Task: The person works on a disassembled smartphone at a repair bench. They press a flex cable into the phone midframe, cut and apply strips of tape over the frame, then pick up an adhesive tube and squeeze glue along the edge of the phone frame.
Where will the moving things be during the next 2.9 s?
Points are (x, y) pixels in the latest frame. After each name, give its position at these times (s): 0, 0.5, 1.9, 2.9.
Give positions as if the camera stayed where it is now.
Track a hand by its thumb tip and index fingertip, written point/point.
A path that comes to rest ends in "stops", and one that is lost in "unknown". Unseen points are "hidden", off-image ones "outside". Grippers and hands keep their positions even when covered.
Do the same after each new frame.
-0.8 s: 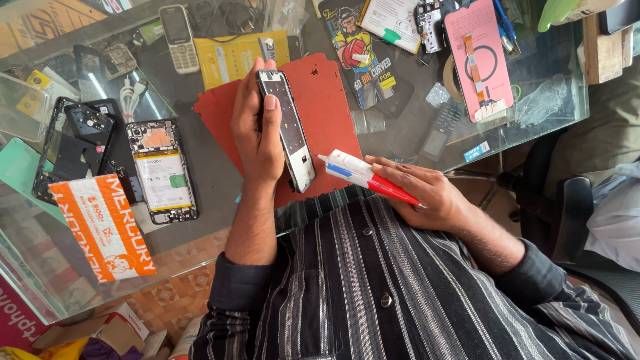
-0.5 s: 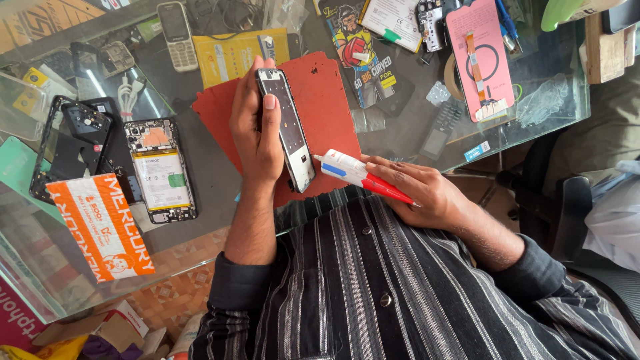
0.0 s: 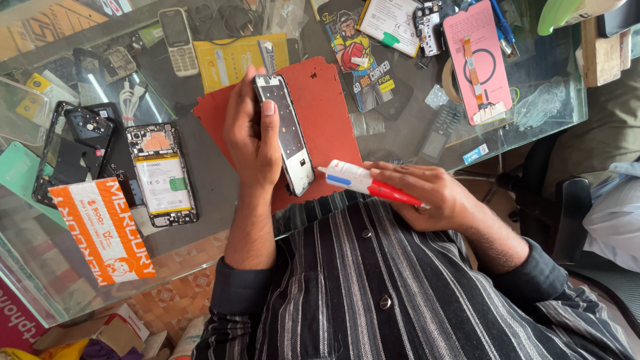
black and silver phone midframe: (284, 134) (237, 108) (275, 120) (276, 119)
red and white adhesive tube: (370, 185) (381, 130) (346, 125) (346, 133)
left hand: (268, 101)/(254, 71) (234, 134)/(227, 125) (293, 146)/(280, 141) (295, 147)/(280, 141)
right hand: (393, 198)/(374, 171) (387, 154)/(397, 114) (364, 149)/(357, 113) (367, 156)/(358, 120)

